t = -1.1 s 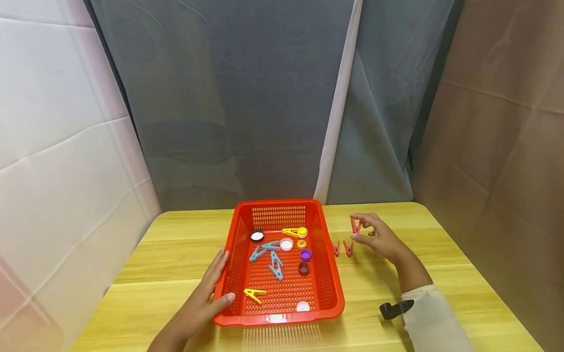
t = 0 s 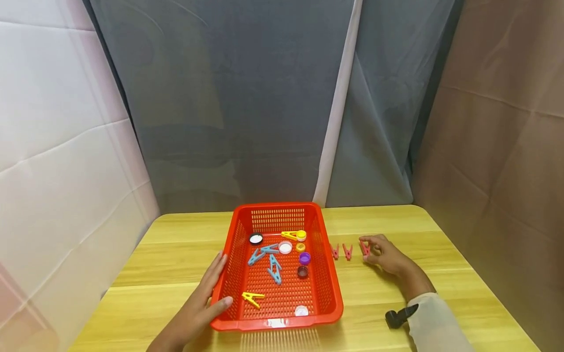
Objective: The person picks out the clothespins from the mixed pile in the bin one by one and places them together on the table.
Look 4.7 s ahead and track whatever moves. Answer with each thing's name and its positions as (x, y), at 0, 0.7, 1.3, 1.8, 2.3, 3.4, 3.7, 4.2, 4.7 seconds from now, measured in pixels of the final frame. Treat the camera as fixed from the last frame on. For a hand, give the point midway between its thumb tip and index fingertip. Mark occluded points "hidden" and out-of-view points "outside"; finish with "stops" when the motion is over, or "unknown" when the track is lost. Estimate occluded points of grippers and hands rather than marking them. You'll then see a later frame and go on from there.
right hand: (348, 247) (345, 251) (345, 251) (345, 253) (345, 252) (346, 236) (336, 231) (313, 224) (296, 211)

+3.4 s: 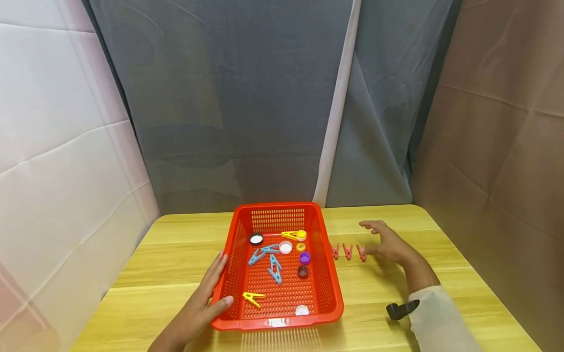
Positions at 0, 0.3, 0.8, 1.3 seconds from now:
right hand: (346, 235) (336, 231) (313, 224) (296, 210)

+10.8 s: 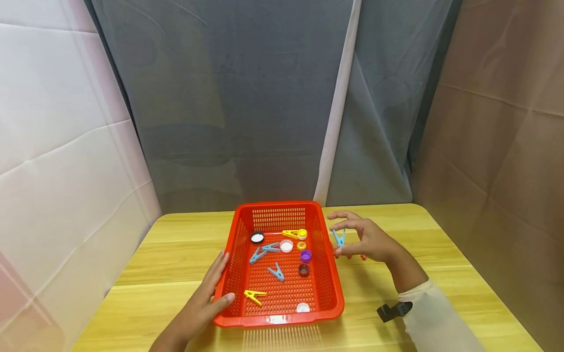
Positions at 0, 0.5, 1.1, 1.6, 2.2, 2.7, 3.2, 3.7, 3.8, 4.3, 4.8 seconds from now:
light blue clothespin: (340, 239) (346, 250) (341, 260) (341, 263) (340, 267) stops
right hand: (319, 241) (326, 251) (322, 259) (322, 263) (321, 267) unknown

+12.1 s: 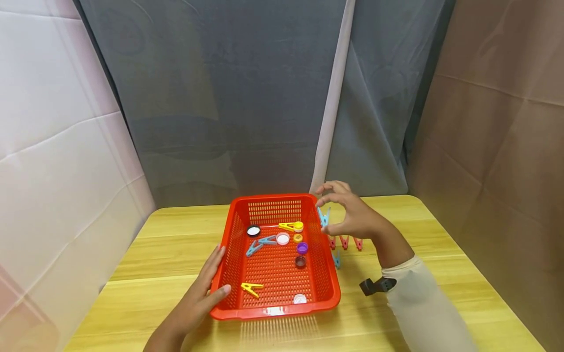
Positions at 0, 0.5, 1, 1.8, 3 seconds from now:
light blue clothespin: hidden (339, 235) (347, 252) (348, 256) (347, 258)

